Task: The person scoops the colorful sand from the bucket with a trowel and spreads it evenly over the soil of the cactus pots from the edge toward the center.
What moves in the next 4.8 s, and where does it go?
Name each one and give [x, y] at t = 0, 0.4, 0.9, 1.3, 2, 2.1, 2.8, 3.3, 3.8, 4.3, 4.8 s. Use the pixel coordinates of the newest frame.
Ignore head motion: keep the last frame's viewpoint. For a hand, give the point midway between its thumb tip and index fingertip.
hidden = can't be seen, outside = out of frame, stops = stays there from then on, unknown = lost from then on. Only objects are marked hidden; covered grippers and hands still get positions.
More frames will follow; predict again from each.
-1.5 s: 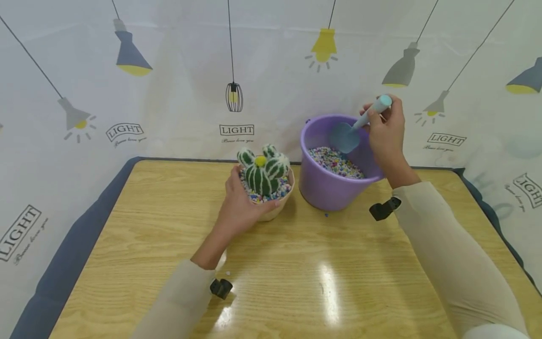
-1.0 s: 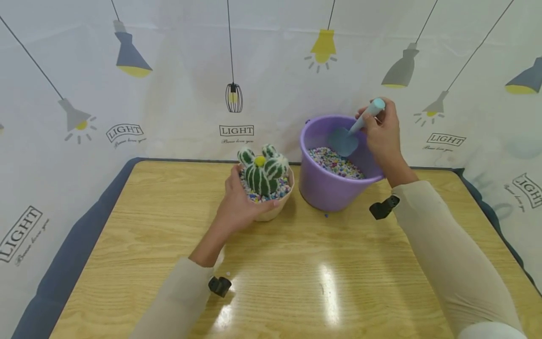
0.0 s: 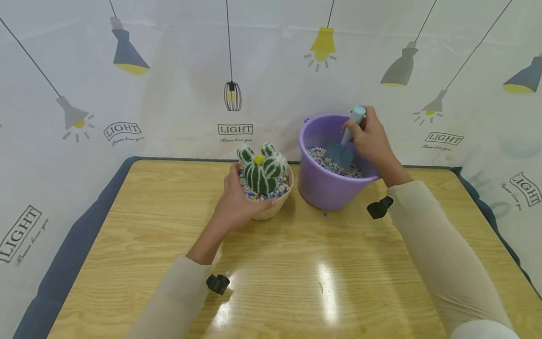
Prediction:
light blue plastic trowel: [346, 138] [350, 144] [354, 146] [355, 146] [352, 145] [353, 145] [353, 147] [351, 148] [352, 145] [352, 141] [354, 136]
right hand: [347, 119] [351, 119] [359, 122] [360, 123] [355, 122] [356, 122] [359, 123] [358, 123] [360, 123] [367, 121] [375, 118]

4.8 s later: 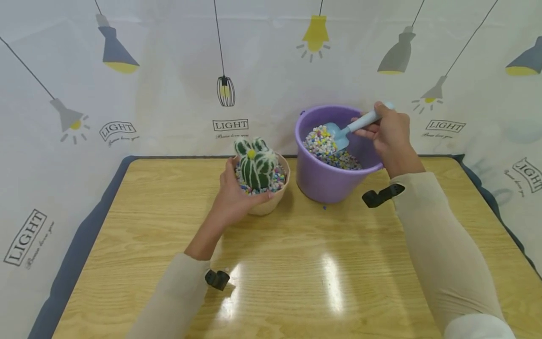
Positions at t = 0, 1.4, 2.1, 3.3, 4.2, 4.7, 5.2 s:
light blue plastic trowel: [351, 127] [358, 131] [348, 136] [330, 137] stops
right hand: [372, 107] [391, 113] [381, 118] [356, 115] [356, 114] stops

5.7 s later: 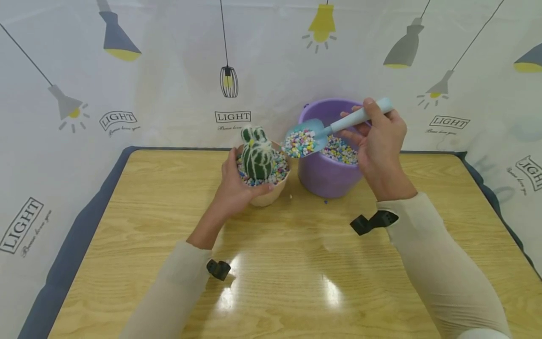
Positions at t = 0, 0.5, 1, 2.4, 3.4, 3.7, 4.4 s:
light blue plastic trowel: [335, 127] [333, 122] [327, 117] [319, 124] [342, 101] [351, 98] [360, 112]
left hand: [259, 164] [259, 165] [258, 167] [264, 169] [263, 166] [261, 162] [258, 153]
right hand: [363, 102] [359, 99] [350, 93] [337, 94] [370, 72] [379, 69] [376, 82]

